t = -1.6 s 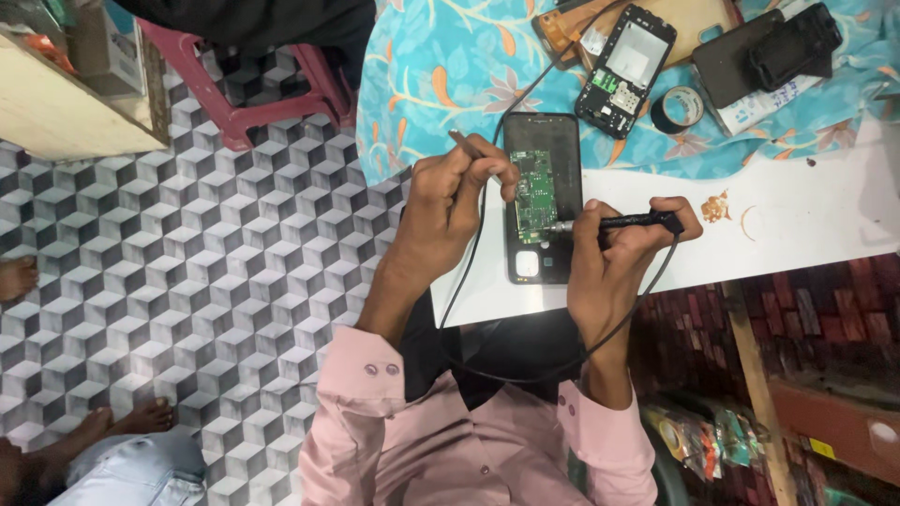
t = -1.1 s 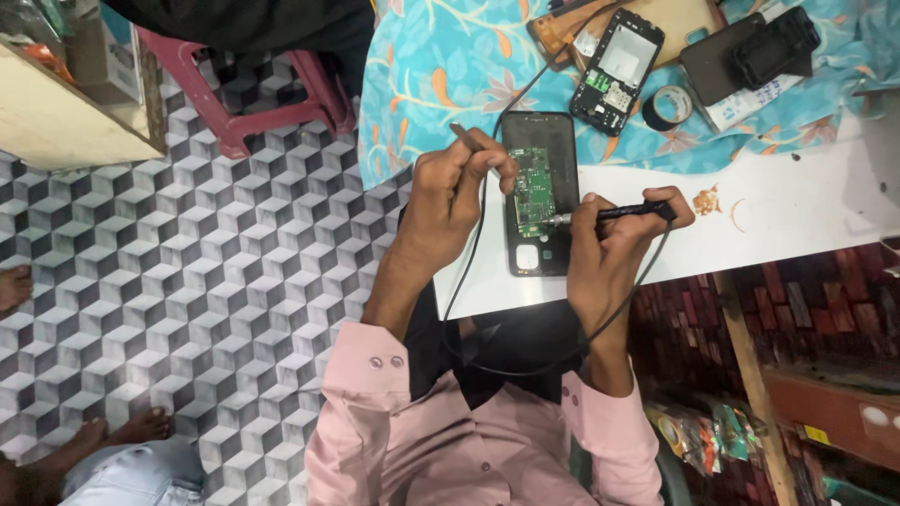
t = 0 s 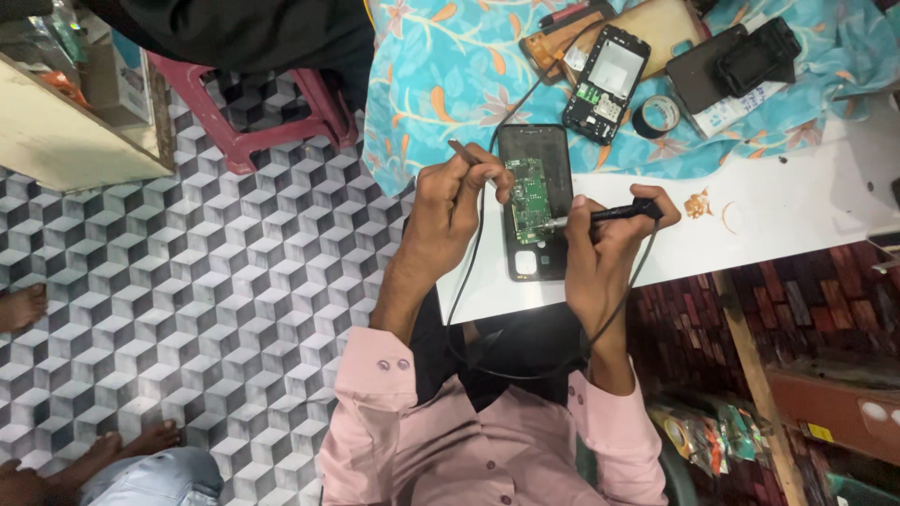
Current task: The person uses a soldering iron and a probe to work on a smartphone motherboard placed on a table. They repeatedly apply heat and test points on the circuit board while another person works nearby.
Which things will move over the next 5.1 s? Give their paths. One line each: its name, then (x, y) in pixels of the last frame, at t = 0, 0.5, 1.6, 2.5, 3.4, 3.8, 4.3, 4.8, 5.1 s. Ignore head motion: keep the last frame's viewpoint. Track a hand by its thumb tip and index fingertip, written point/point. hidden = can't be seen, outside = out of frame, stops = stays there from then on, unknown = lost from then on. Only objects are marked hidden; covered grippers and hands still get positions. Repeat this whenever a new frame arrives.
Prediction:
black soldering iron: (605, 215) (602, 220) (545, 234) (596, 226) (641, 224) (616, 221) (603, 224) (599, 218) (599, 217)
right hand: (577, 203)/(575, 226) (579, 207)/(575, 228) (521, 225)/(547, 219) (568, 213)/(591, 226) (614, 209)/(667, 198) (590, 206)/(648, 199) (573, 209)/(601, 211) (578, 209)/(626, 198) (577, 208)/(622, 197)

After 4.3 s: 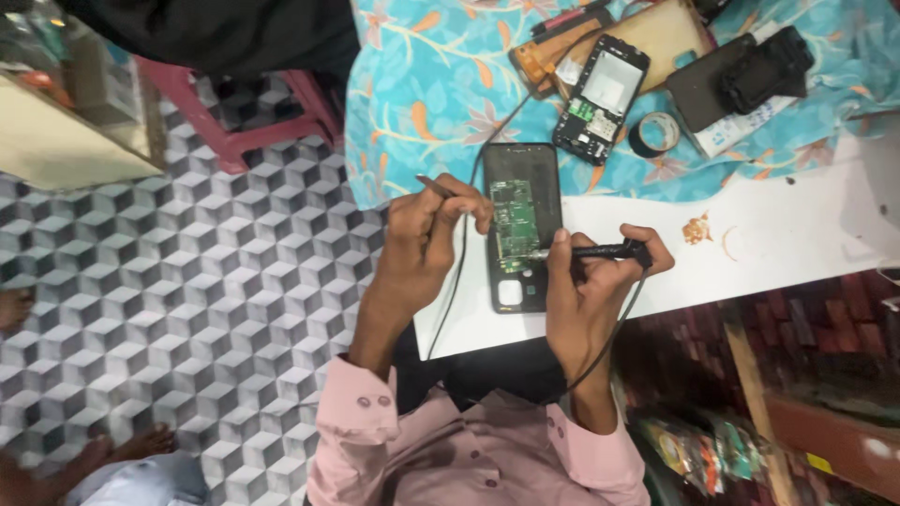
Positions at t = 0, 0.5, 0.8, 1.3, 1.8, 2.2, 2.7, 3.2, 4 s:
black soldering iron: (588, 252) (585, 244) (584, 244) (593, 249) (640, 240) (583, 225) (581, 220) (591, 225) (592, 233)
thin metal probe: (442, 191) (433, 180) (431, 184) (433, 184) (425, 179) (424, 183) (431, 186) stops
left hand: (464, 194)/(475, 210) (456, 187)/(465, 200) (454, 188)/(466, 200) (458, 188)/(469, 202) (454, 185)/(467, 203) (448, 184)/(459, 198) (454, 194)/(465, 208) (450, 179)/(461, 192) (456, 189)/(466, 205)
right hand: (557, 235)/(586, 237) (562, 234)/(614, 224) (561, 234)/(609, 223) (569, 234)/(617, 228) (610, 244)/(664, 210) (553, 217)/(612, 190) (553, 216)/(608, 193) (561, 214)/(587, 218) (563, 224)/(604, 215)

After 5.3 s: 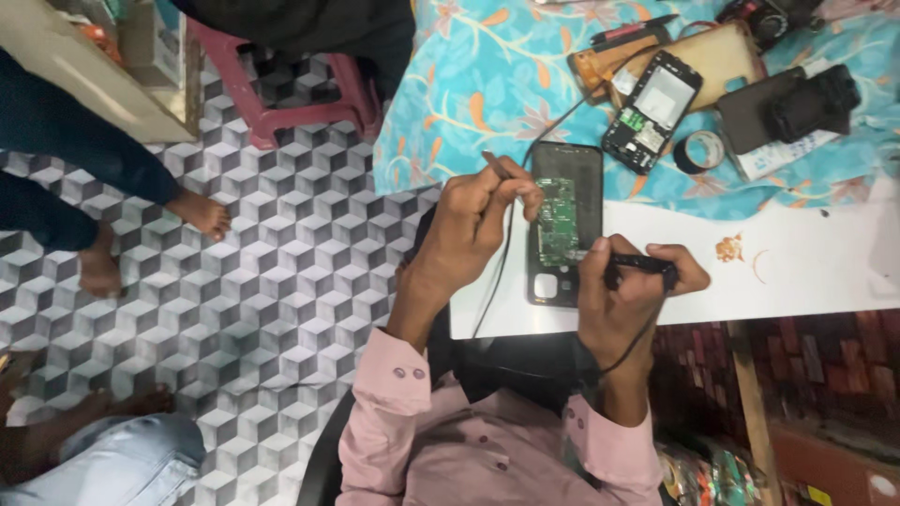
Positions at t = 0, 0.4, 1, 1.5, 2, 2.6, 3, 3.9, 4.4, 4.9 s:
black soldering iron: (622, 261) (637, 255) (628, 264) (637, 234) (640, 230) (634, 227) (629, 229) (635, 222) (634, 229) (638, 229)
right hand: (587, 243)/(585, 265) (608, 244)/(593, 267) (598, 249)/(587, 271) (616, 219)/(662, 216) (616, 218)/(669, 207) (612, 216)/(631, 219) (612, 215)/(648, 211) (605, 207)/(593, 251) (604, 219)/(605, 233) (607, 217)/(648, 209)

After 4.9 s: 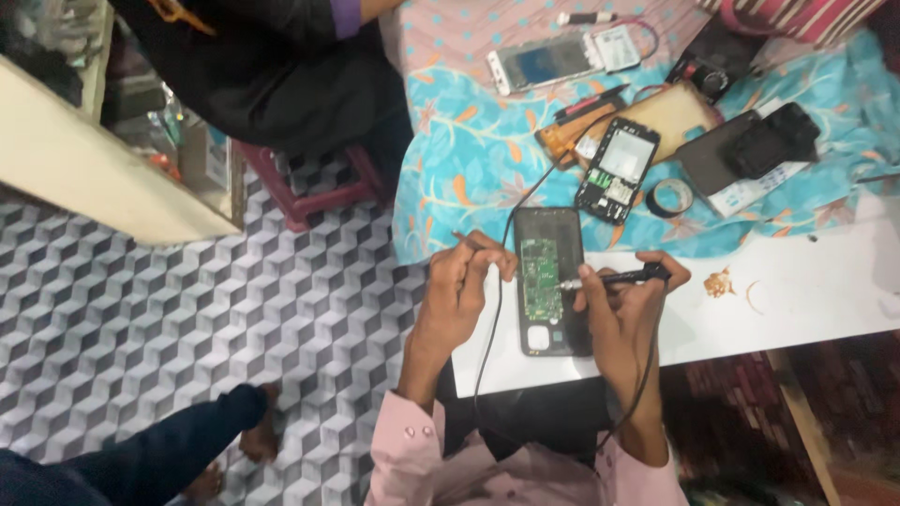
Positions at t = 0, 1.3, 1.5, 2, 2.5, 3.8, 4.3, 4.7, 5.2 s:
left hand: (490, 248)/(497, 261) (488, 246)/(498, 262) (491, 244)/(499, 260) (486, 244)/(496, 260) (492, 249)/(497, 263) (503, 248)/(515, 262) (495, 254)/(508, 271) (489, 257)/(503, 269) (500, 250)/(510, 263)
right hand: (582, 270)/(620, 259) (579, 270)/(579, 313) (581, 272)/(582, 311) (579, 271)/(582, 310) (579, 268)/(581, 285) (583, 267)/(602, 271) (585, 273)/(619, 262) (587, 271)/(616, 268) (579, 265)/(584, 285)

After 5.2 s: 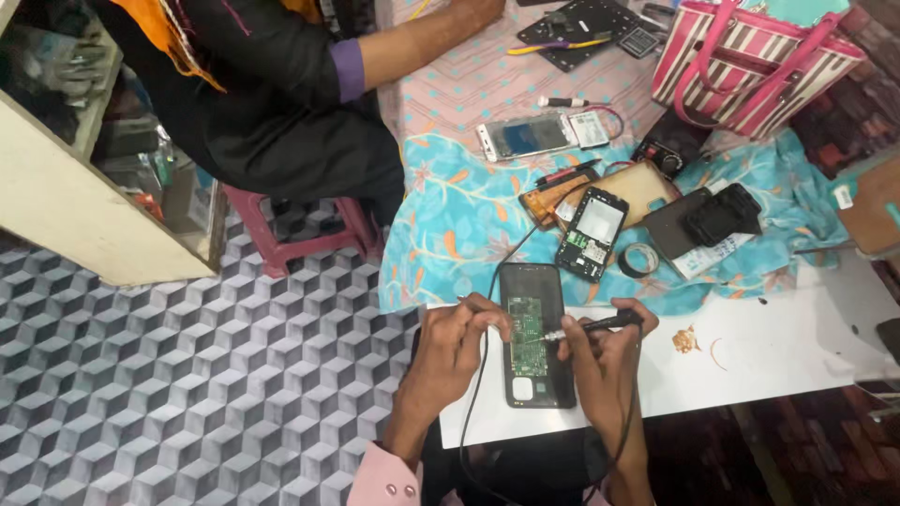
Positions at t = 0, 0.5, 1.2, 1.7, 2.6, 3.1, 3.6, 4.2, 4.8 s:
right hand: (561, 320)/(567, 339) (563, 321)/(562, 354) (568, 331)/(574, 342) (569, 331)/(608, 317) (563, 328)/(566, 360) (556, 314)/(588, 290) (560, 321)/(562, 336) (553, 322)/(577, 316) (554, 327)/(560, 335)

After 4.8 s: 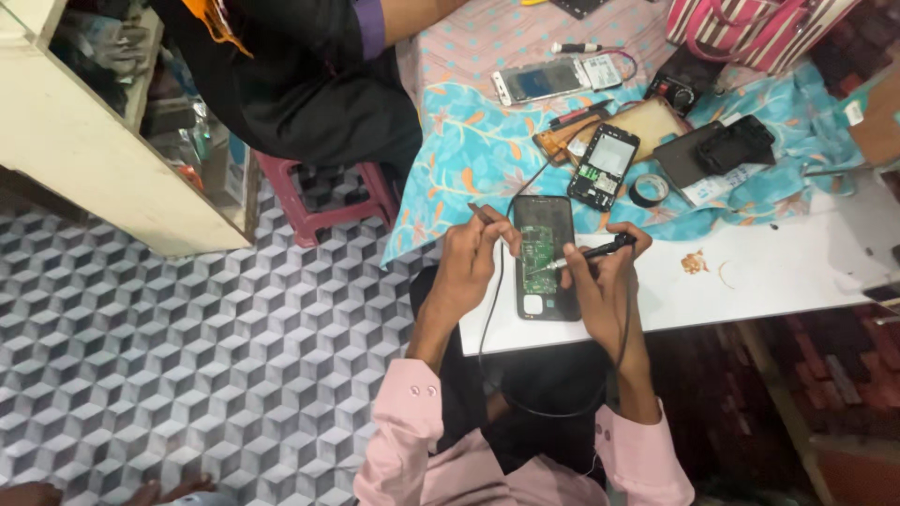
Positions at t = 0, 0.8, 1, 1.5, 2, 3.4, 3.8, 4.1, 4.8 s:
black soldering iron: (591, 253) (594, 259) (598, 264) (595, 263) (588, 269) (604, 270) (610, 271) (599, 268) (596, 270)
left hand: (498, 216)/(506, 230) (506, 228)/(516, 240) (504, 234)/(512, 240) (509, 222)/(516, 236) (497, 225)/(507, 241) (496, 213)/(500, 231) stops
right hand: (563, 247)/(569, 259) (574, 257)/(574, 283) (581, 262)/(592, 266) (576, 262)/(598, 273) (568, 263)/(591, 267) (581, 261)/(613, 251) (592, 258)/(633, 250) (574, 260)/(572, 283) (574, 258)/(609, 251)

